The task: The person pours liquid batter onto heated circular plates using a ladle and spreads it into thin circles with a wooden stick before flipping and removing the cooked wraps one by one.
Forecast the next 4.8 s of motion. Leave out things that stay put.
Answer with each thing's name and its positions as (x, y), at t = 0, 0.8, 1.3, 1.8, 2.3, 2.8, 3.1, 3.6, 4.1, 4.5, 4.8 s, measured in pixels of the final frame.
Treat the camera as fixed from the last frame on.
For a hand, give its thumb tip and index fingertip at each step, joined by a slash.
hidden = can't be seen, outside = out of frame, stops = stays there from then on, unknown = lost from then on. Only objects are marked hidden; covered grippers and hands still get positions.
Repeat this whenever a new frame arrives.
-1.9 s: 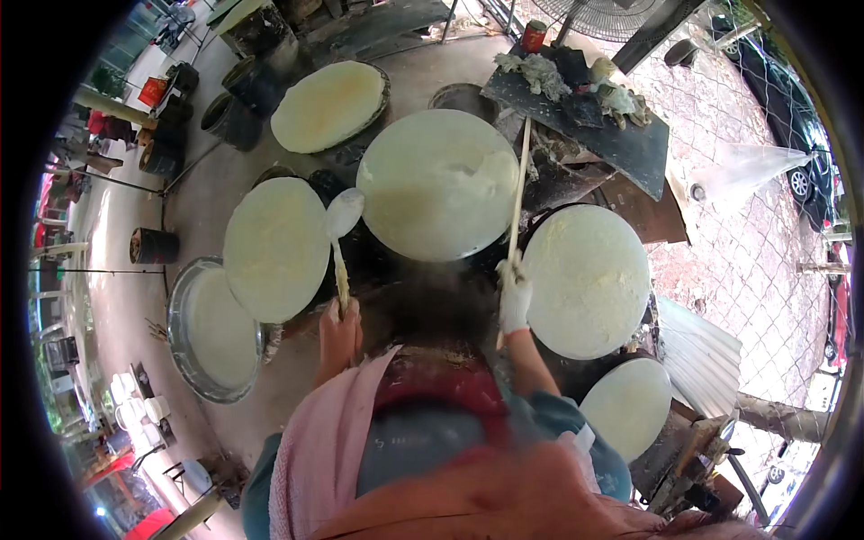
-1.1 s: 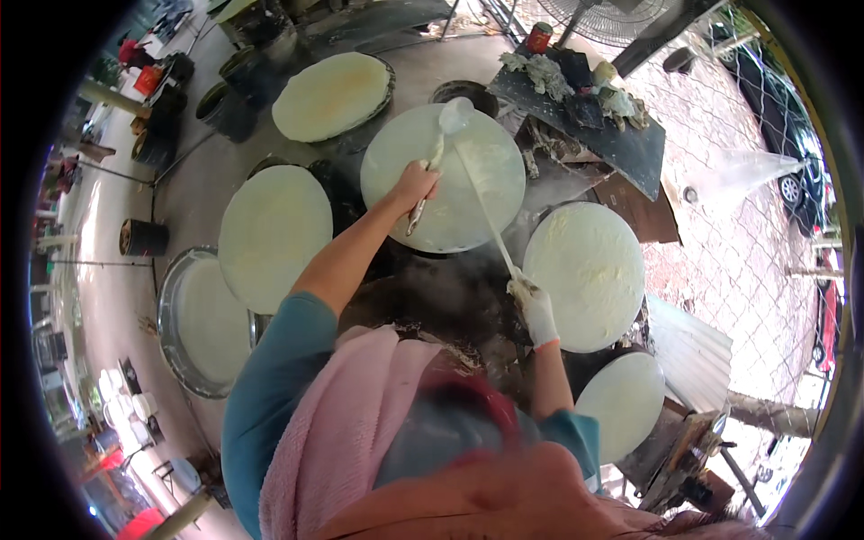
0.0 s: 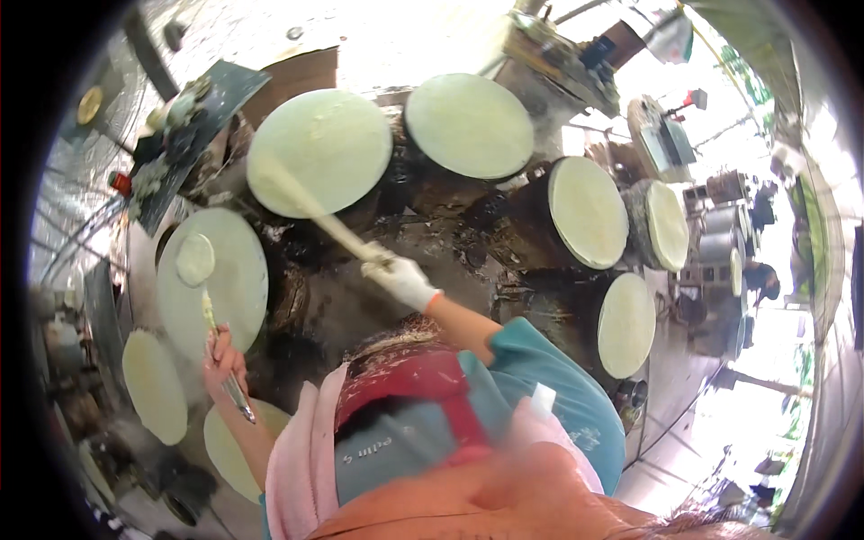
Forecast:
metal ladle: (208, 310) (478, 162) (505, 145) (538, 192) (502, 303) (377, 530) (352, 500) (413, 498) outside outside (349, 506)
long flat wooden stick: (337, 229) (561, 153) (648, 216) (698, 264) (615, 279) (400, 313) (382, 413) (430, 462) (429, 506) (400, 381) (481, 313)
thin round pale wrap: (587, 212) (604, 201) (688, 201) (664, 228) stops
left hand: (206, 335)/(221, 327) (460, 180)/(484, 187) (494, 155)/(506, 167) (528, 209)/(542, 213) (497, 329)/(516, 327) (391, 519)/(393, 513) (369, 501)/(372, 501) (412, 496)/(418, 489) outside outside (361, 512)/(377, 507)
right hand: (369, 271)/(373, 258) (570, 194)/(578, 186) (719, 194)/(721, 192) (675, 262)/(678, 264) (668, 254)/(676, 259) (473, 350)/(464, 328) (447, 414)/(429, 399) (467, 443)/(460, 435) (488, 468)/(466, 465) (467, 394)/(454, 382) (514, 356)/(511, 352)

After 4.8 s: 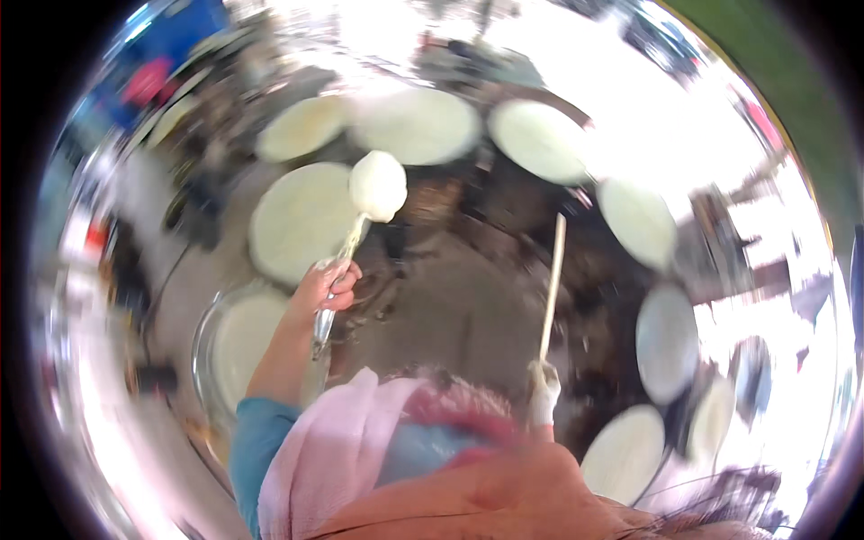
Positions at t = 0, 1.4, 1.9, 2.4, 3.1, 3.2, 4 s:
metal ladle: (351, 243) (678, 306) (673, 273) (657, 270) (637, 267) (638, 266) (634, 287)
long flat wooden stick: (551, 308) (652, 391) (658, 368) (663, 355) (659, 353) (662, 353) (647, 359)
left hand: (346, 259)/(356, 276) (664, 307)/(663, 305) (661, 279)/(654, 278) (646, 280)/(640, 279) (629, 278)/(622, 276) (630, 277)/(623, 274) (621, 279)/(620, 274)
right hand: (538, 366)/(538, 363) (635, 391)/(635, 390) (640, 379)/(636, 379) (650, 387)/(647, 384) (658, 391)/(654, 386) (661, 393)/(658, 388) (646, 399)/(639, 395)

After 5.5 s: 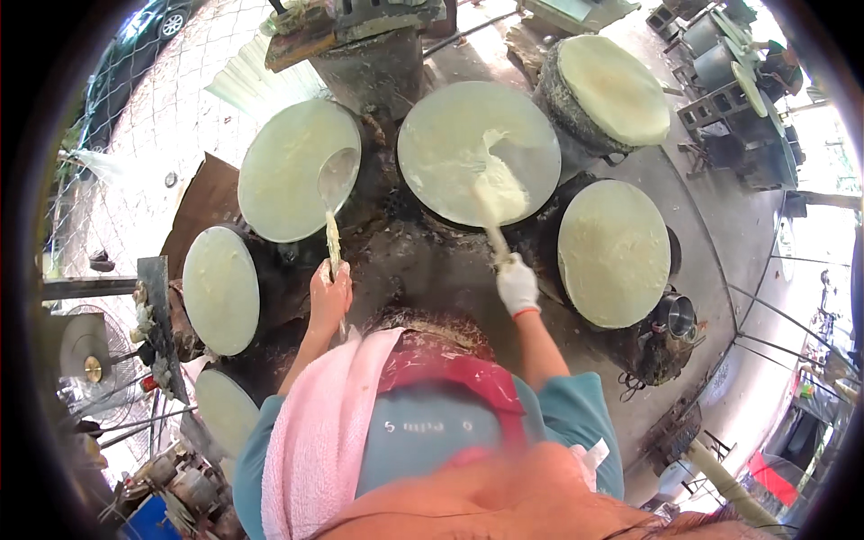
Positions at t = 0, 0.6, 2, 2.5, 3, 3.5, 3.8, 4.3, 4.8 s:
metal ladle: (332, 236) (343, 235) (463, 159) (426, 147) (439, 151) (490, 254) (501, 242) (486, 240) (461, 260)
long flat wooden stick: (493, 227) (539, 162) (510, 216) (524, 223) (512, 266) (543, 360) (549, 370) (575, 326) (548, 261)
left hand: (348, 262)/(348, 270) (358, 268)/(358, 276) (469, 169)/(466, 173) (414, 159)/(419, 167) (423, 174)/(434, 192) (469, 259)/(489, 273) (481, 248)/(497, 265) (471, 245)/(485, 263) (444, 270)/(465, 282)
right hand: (506, 255)/(510, 258) (548, 192)/(566, 183) (498, 255)/(496, 251) (499, 250)/(499, 245) (524, 329)/(531, 317) (538, 419)/(550, 408) (536, 431)/(549, 422) (570, 377)/(583, 364) (571, 292)/(584, 267)

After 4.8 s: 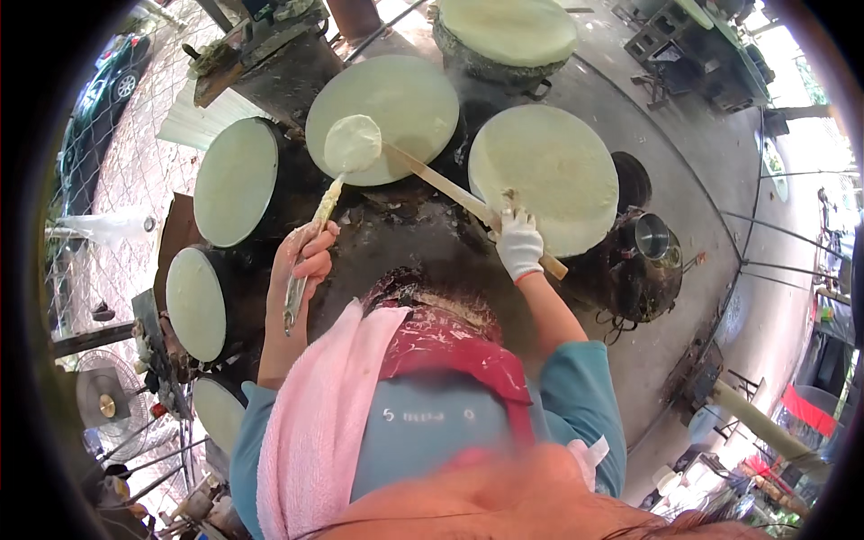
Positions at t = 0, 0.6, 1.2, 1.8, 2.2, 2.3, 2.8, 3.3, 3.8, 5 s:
metal ladle: (325, 208) (326, 144) (319, 105) (445, 107) (565, 176) (558, 176) (504, 130) (450, 174) (432, 216) (438, 264)
long flat wooden stick: (470, 204) (527, 12) (605, 18) (605, 64) (622, 183) (609, 190) (583, 199) (601, 194) (561, 186) (550, 200)
thin round pale wrap: (544, 180) (584, 62) (506, 14) (515, 25) stops
left hand: (313, 221)/(334, 227) (319, 158)/(334, 167) (319, 114)/(333, 124) (446, 126)/(459, 144) (566, 194)/(555, 194) (556, 194)/(546, 187) (516, 168)/(504, 158) (461, 214)/(461, 216) (451, 245)/(451, 251) (459, 284)/(458, 294)
right hand: (505, 230)/(510, 200) (600, 29)/(594, 14) (582, 22)/(587, 25) (592, 94)/(605, 88) (615, 236)/(627, 227) (608, 251)/(621, 239) (583, 232)/(581, 227) (588, 227)/(586, 222) (585, 227)/(577, 222) (604, 212)/(592, 206)

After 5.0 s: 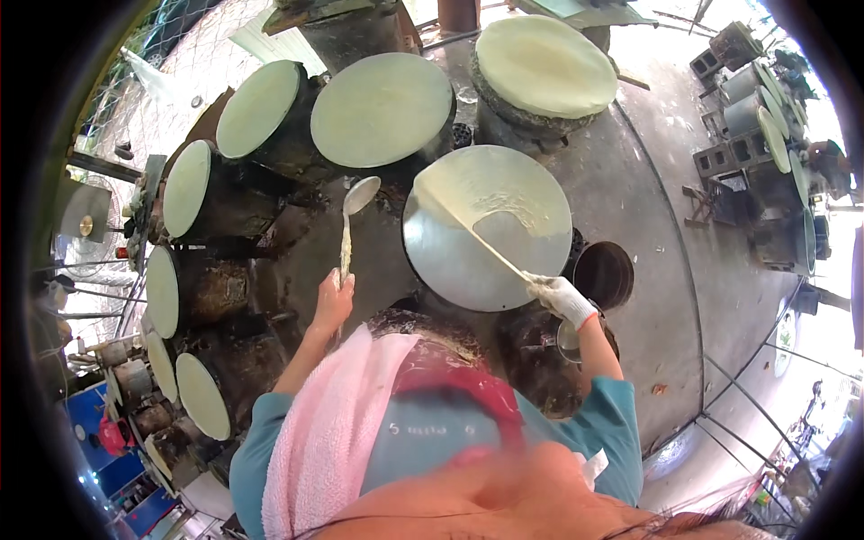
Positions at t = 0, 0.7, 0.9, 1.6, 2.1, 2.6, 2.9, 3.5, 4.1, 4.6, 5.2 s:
metal ladle: (346, 248) (386, 228) (386, 271) (303, 249) (298, 269) (316, 297) (314, 309) (328, 296) (391, 252) (481, 258) (376, 277)
long flat wooden stick: (489, 247) (483, 226) (488, 275) (463, 269) (504, 277) (537, 263) (534, 240) (548, 297) (528, 283) (474, 313) (522, 276)
left hand: (353, 273)/(349, 282) (375, 251)/(366, 250) (371, 294)/(365, 293) (299, 280)/(301, 280) (305, 298)/(305, 302) (330, 326)/(331, 330) (329, 336)/(330, 340) (341, 324)/(342, 330) (397, 276)/(396, 286) (485, 264)/(483, 270) (372, 287)/(381, 302)
right hand: (536, 285)/(532, 275) (534, 270)/(529, 260) (536, 312)/(531, 302) (445, 270)/(442, 272) (490, 308)/(492, 312) (525, 305)/(521, 312) (547, 297)/(557, 283) (528, 327)/(534, 316) (521, 324)/(523, 313) (470, 343)/(473, 332) (513, 321)/(511, 317)

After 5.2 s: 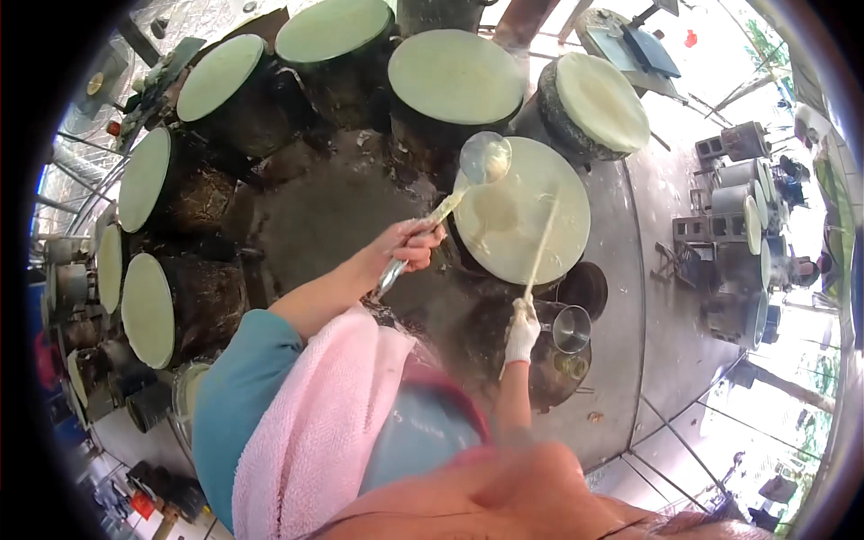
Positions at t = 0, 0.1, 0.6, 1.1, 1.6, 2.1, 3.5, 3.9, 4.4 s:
metal ladle: (443, 211) (421, 208) (169, 243) (163, 392) (169, 412) (188, 426) (203, 418) (230, 391) (249, 374)
long flat wooden stick: (537, 263) (495, 257) (276, 208) (174, 219) (147, 242) (104, 319) (124, 303) (146, 291) (229, 315)
thin round pale wrap: (147, 310) (147, 310) (147, 310) (147, 310) (144, 312) (128, 320) (101, 277) (104, 287) (104, 287)
left hand: (432, 220)/(440, 235) (411, 213)/(415, 226) (174, 253)/(181, 251) (170, 394)/(167, 381) (177, 414)/(168, 403) (196, 426)/(186, 417) (208, 414)/(207, 400) (237, 391)/(241, 393) (255, 374)/(261, 367)
right hand: (520, 301)/(516, 299) (505, 302)/(504, 297) (318, 236)/(320, 215) (197, 196)/(191, 189) (152, 224)/(150, 223) (120, 281)/(116, 286) (123, 265)/(120, 267) (160, 264)/(153, 259) (232, 293)/(234, 286)

